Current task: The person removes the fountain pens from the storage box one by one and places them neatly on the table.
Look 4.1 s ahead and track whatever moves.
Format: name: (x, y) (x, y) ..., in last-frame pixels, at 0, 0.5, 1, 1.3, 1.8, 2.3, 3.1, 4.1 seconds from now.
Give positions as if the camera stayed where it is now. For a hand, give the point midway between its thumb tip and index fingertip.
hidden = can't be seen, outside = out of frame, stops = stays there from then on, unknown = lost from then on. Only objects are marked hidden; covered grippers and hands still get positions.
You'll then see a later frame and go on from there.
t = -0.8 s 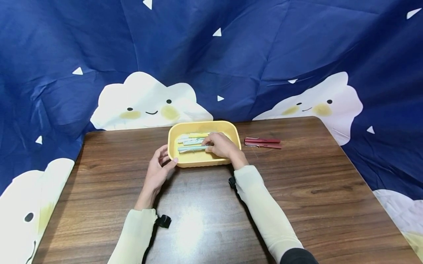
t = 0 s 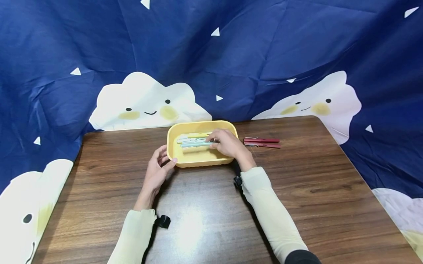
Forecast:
light blue fountain pens: (200, 144) (205, 143) (213, 142) (218, 142) (226, 141) (232, 142) (243, 142) (253, 145)
right hand: (213, 144) (218, 142) (226, 142) (233, 142) (241, 141) (244, 143) (256, 144) (265, 146)

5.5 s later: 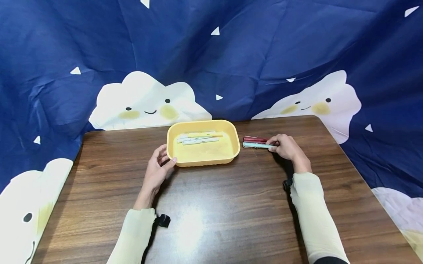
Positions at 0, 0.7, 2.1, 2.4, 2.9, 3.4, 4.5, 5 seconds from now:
right hand: (273, 147) (272, 146) (272, 143) (269, 140) (261, 134) (252, 131) (226, 129) (217, 131)

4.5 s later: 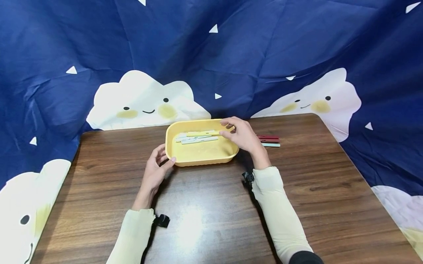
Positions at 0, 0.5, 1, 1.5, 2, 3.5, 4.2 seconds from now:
right hand: (225, 128) (216, 130) (211, 132) (208, 136) (208, 137) (209, 143) (211, 144)

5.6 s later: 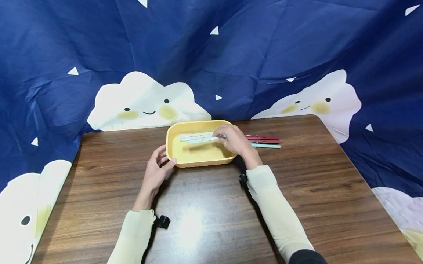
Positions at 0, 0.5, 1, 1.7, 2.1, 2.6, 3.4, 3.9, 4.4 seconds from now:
white fountain pens: (205, 139) (210, 135) (216, 133) (223, 133) (228, 132) (235, 132) (245, 135) (253, 137) (258, 139)
right hand: (220, 138) (225, 135) (230, 134) (238, 133) (243, 133) (250, 133) (260, 135) (268, 138) (274, 141)

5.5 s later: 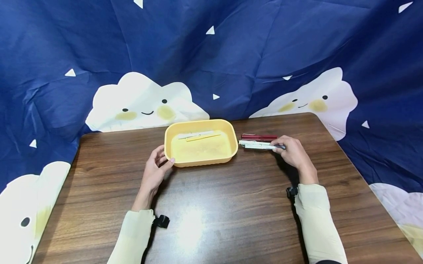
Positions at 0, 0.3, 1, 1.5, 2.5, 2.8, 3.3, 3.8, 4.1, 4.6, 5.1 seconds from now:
right hand: (277, 147) (277, 147) (277, 150) (277, 150) (276, 145) (275, 140) (266, 133) (252, 129) (243, 128) (230, 127) (215, 129)

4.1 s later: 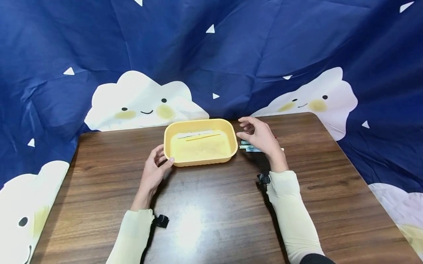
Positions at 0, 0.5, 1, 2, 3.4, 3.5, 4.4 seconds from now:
right hand: (243, 128) (230, 126) (214, 129) (208, 136) stops

